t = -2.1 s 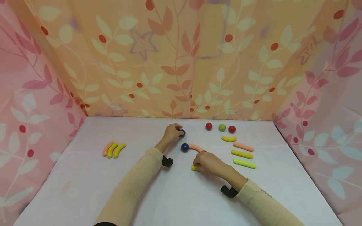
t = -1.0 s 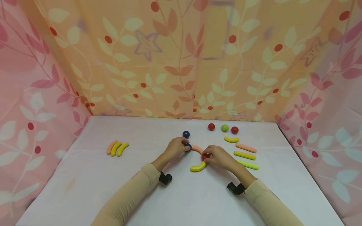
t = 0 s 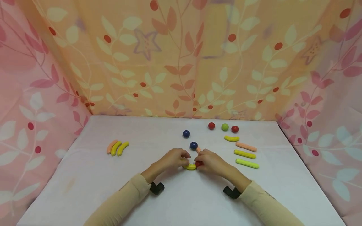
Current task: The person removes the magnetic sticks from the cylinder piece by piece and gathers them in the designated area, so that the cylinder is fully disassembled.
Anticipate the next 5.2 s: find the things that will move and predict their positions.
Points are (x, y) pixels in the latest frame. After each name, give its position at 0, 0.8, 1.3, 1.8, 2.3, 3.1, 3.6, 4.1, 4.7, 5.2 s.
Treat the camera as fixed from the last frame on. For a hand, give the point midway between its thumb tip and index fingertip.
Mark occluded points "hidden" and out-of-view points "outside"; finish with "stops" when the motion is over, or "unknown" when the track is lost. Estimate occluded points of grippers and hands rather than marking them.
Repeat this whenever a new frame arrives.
yellow curved magnetic stick: (189, 168) (189, 167) (182, 161) (173, 156) (153, 146) (141, 145) (139, 146) stops
pink curved magnetic stick: (199, 151) (201, 151) (202, 151) (202, 151) (202, 151) (202, 151) (203, 155) (203, 159) (204, 161) (197, 164)
red magnetic ball: (199, 164) (197, 166) (197, 166) (197, 166) (197, 165) (197, 166) (198, 166) (198, 166) (195, 164) (186, 160)
dark blue magnetic ball: (193, 146) (197, 147) (199, 147) (199, 146) (199, 146) (199, 146) (199, 146) (199, 147) (203, 150) (206, 155)
left hand: (189, 162) (189, 169) (183, 164) (173, 159) (154, 148) (141, 147) (152, 144) (187, 160) (199, 168) (189, 161)
right hand: (195, 168) (194, 169) (194, 169) (195, 168) (194, 168) (194, 168) (195, 161) (197, 150) (201, 151) (202, 157)

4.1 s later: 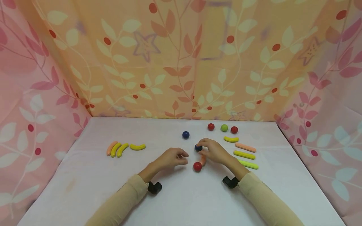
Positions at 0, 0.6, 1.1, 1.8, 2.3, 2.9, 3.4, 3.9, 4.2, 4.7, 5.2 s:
pink curved magnetic stick: (203, 159) (204, 162) (197, 165) (192, 167) stops
red magnetic ball: (197, 166) (195, 165) (186, 161) (186, 159) (185, 161) (185, 162) (185, 161) (184, 158) (184, 157) (175, 144) (173, 137)
dark blue magnetic ball: (199, 148) (203, 151) (206, 156) hidden hidden hidden hidden hidden hidden hidden hidden
left hand: (187, 161) (198, 169) (188, 162) (188, 161) (188, 163) (188, 164) (188, 164) (187, 162) (186, 160) (177, 145) (175, 138)
right hand: (197, 151) (200, 152) (202, 158) (195, 169) (197, 168) (197, 167) (192, 170) stops

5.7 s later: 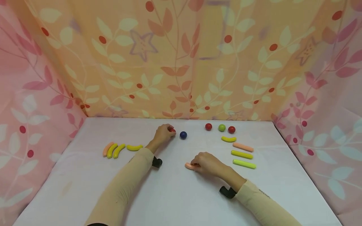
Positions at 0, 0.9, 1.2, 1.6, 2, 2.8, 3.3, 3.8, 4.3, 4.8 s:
pink curved magnetic stick: (191, 167) (190, 167) (191, 170) (194, 168) (193, 167) (197, 165) (197, 164) (198, 164) (200, 166) (199, 168)
dark blue magnetic ball: hidden hidden hidden (190, 154) (190, 155) (188, 155) (188, 155) (188, 155) (182, 152) (175, 147)
left hand: (174, 132) (171, 126) (171, 126) (180, 139) (188, 150) (189, 157) (189, 157) (189, 157) (182, 154) (176, 148)
right hand: (191, 169) (189, 169) (190, 170) (193, 162) (194, 158) (194, 163) (194, 163) (194, 162) (196, 166) (195, 168)

